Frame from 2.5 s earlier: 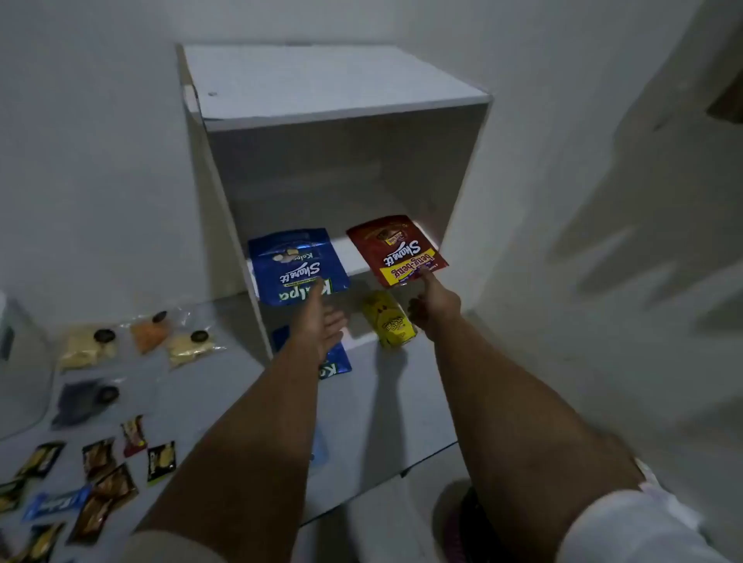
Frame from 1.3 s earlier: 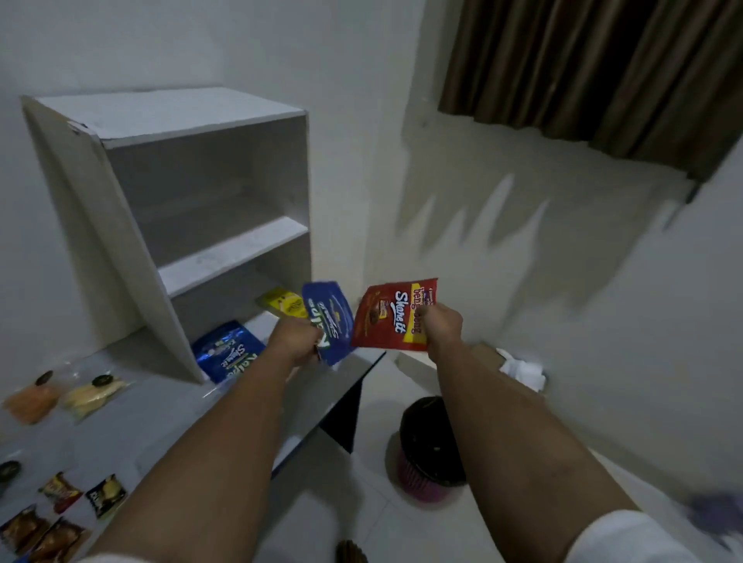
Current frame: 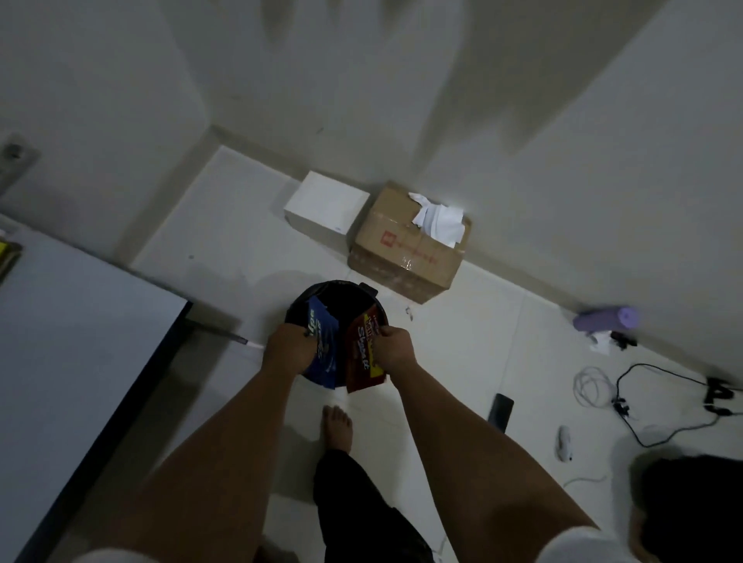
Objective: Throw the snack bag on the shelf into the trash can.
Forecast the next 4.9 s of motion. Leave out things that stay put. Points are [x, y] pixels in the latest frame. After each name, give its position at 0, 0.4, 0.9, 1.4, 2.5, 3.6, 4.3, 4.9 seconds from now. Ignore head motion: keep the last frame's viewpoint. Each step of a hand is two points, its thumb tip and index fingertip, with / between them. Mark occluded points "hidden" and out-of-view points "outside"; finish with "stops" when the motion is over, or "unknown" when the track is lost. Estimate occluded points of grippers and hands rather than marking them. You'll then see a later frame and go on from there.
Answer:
blue Kalpa snack bag: [323, 341] [302, 324] hidden hidden hidden hidden hidden hidden
red Share It snack bag: [366, 348] [329, 336] stops
blue Kalpa snack bag: outside outside outside outside outside [13, 309] [308, 327] [330, 335]
yellow snack bag: [6, 255] [6, 255] [6, 255] [6, 255] [5, 251] [139, 264] [386, 336] [356, 345]
left hand: [307, 345]/[303, 360] [306, 343]/[295, 357] [44, 362]/[57, 390] outside outside outside [265, 367]/[279, 354] [325, 337]/[315, 337]
right hand: [376, 343]/[370, 341] [356, 335]/[352, 337] [210, 348]/[211, 354] outside/[9, 343] outside [64, 318]/[82, 319] [386, 395]/[389, 391] [391, 335]/[405, 344]

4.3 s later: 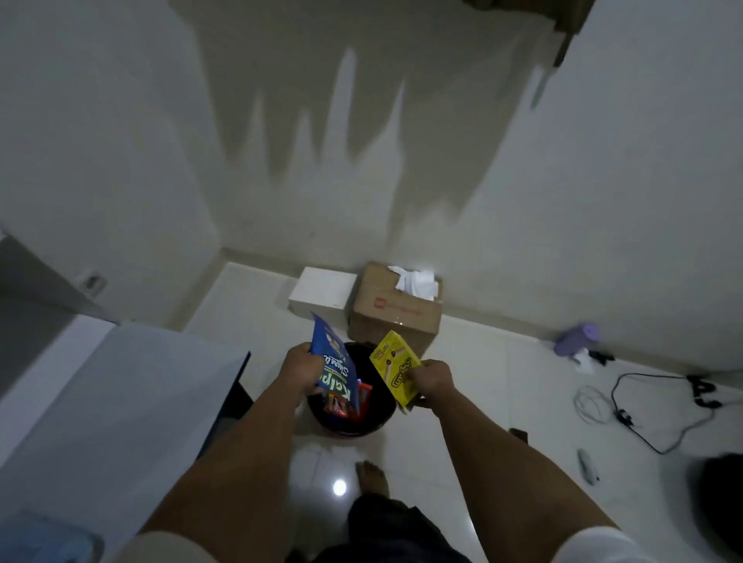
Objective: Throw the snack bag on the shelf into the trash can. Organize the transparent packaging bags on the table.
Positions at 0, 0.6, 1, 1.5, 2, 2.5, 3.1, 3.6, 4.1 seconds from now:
blue Kalpa snack bag: [334, 366] [349, 381] [349, 381] hidden hidden hidden hidden hidden hidden
yellow snack bag: [396, 367] [372, 387] [372, 387] hidden hidden hidden hidden hidden hidden
left hand: [322, 365]/[328, 357] [354, 352]/[345, 359] [295, 361]/[287, 364] outside outside outside outside outside outside
right hand: [406, 377]/[408, 378] [400, 347]/[412, 348] [347, 343]/[352, 350] [105, 518]/[113, 501] outside outside outside outside outside

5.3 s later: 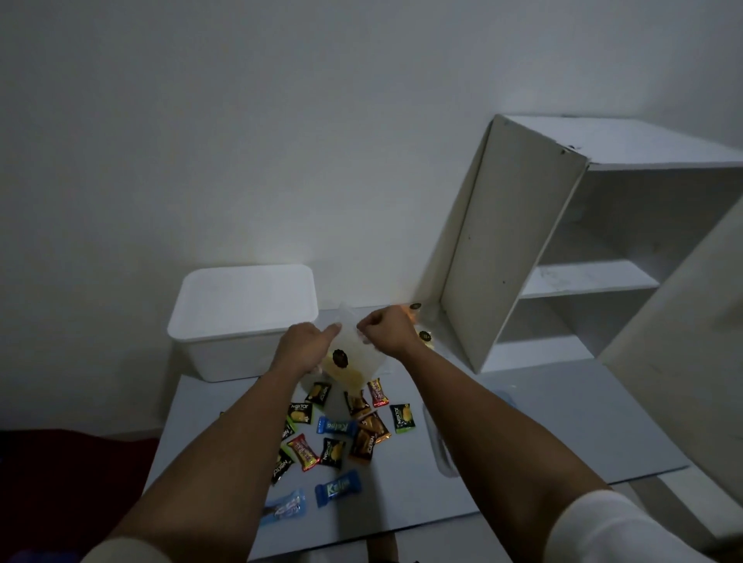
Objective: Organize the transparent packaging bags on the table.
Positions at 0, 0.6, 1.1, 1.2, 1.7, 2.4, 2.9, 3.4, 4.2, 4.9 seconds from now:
clear bag of pale yellow snacks: [348, 356] [337, 375] [329, 368] [330, 369] [327, 366] [333, 372] [334, 373] [331, 377] [337, 377] [332, 386]
left hand: [338, 324]/[328, 346] [333, 319]/[331, 332] [310, 314]/[313, 323] [315, 315]/[318, 325] [318, 314]/[320, 326] [323, 319]/[326, 325] [317, 320]/[318, 326] [326, 329]/[326, 335] [331, 326]/[334, 335] [319, 332]/[325, 340]
right hand: [365, 329]/[360, 333] [365, 321]/[359, 330] [360, 320]/[356, 325] [356, 319]/[354, 324] [356, 317]/[359, 323] [350, 320]/[349, 325] [359, 319]/[362, 327] [345, 328]/[342, 331] [349, 329]/[349, 333] [360, 338]/[369, 345]

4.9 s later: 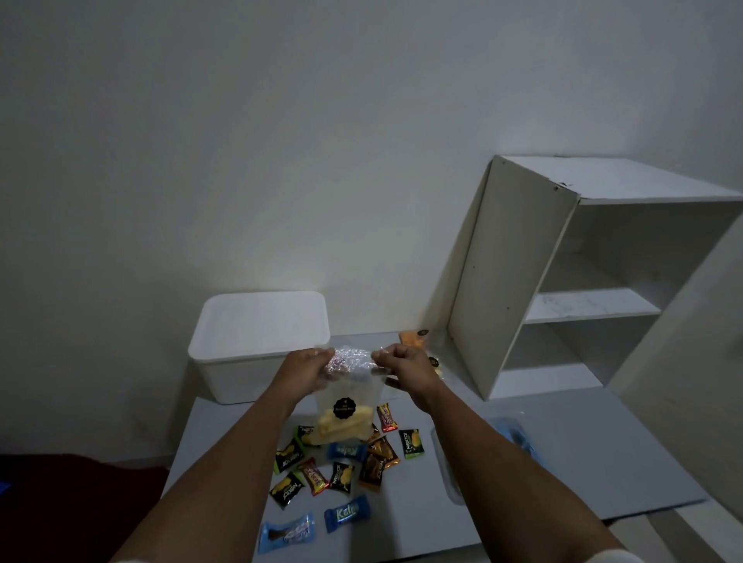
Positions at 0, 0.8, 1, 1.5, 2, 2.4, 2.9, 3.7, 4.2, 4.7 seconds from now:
clear bag of pale yellow snacks: [345, 404] [350, 424] [344, 429] [361, 389] [364, 394] [363, 390] [362, 400] [345, 387] [350, 389] [365, 383]
left hand: [334, 351]/[339, 359] [348, 365]/[352, 373] [348, 370]/[352, 376] [349, 356]/[350, 364] [344, 358]/[347, 364] [348, 354]/[347, 365] [349, 362]/[351, 371] [334, 354]/[338, 366] [354, 361]/[353, 378] [356, 344]/[361, 341]
right hand: [372, 357]/[381, 364] [370, 375]/[372, 382] [360, 377]/[364, 384] [362, 356]/[366, 365] [355, 350]/[350, 360] [353, 359]/[350, 364] [356, 356]/[353, 361] [350, 369]/[347, 368] [360, 364]/[358, 368] [381, 354]/[377, 356]

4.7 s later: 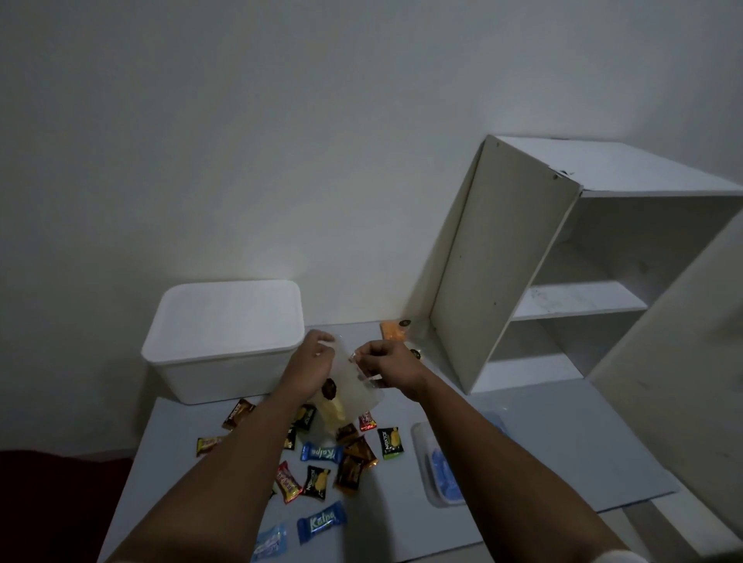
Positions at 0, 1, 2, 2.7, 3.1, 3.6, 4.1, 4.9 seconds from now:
clear bag of pale yellow snacks: [340, 389] [348, 319] [324, 311] stops
clear bag of orange snacks: [396, 330] [396, 330] [396, 330] [398, 329] [396, 330] [395, 326] [370, 344] [312, 405]
left hand: [330, 349]/[336, 344] [339, 308]/[327, 303] [340, 309]/[322, 305] [393, 315]/[383, 313] [402, 326]/[406, 322] [390, 306]/[394, 310] [367, 320]/[361, 323] [326, 355]/[321, 360]
right hand: [358, 360]/[353, 363] [363, 307]/[358, 312] [355, 316]/[358, 311] [427, 317]/[431, 316] [420, 319]/[418, 325] [404, 312]/[404, 315] [377, 322]/[377, 316] [327, 358]/[323, 366]

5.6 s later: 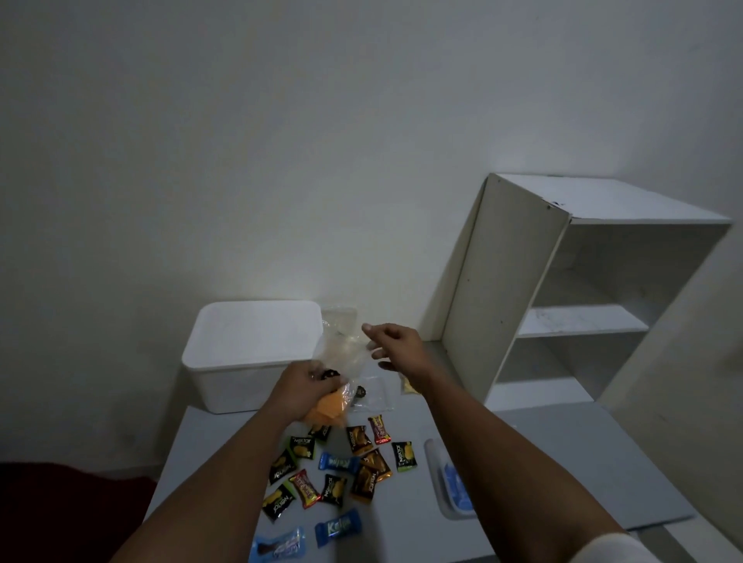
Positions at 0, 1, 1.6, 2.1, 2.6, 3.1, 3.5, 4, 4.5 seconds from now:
left hand: [347, 380]/[329, 390] [322, 345]/[326, 357] [320, 343]/[332, 355] [332, 356]/[337, 360] [325, 355]/[332, 364] [311, 344]/[324, 357] [324, 348]/[334, 360] [317, 347]/[328, 362] [319, 349]/[321, 363]
right hand: [365, 330]/[364, 337] [351, 345]/[354, 349] [354, 346]/[355, 348] [348, 358]/[348, 361] [341, 357]/[343, 363] [355, 348]/[357, 354] [349, 353]/[350, 360] [352, 358]/[345, 364] [347, 351]/[341, 353]

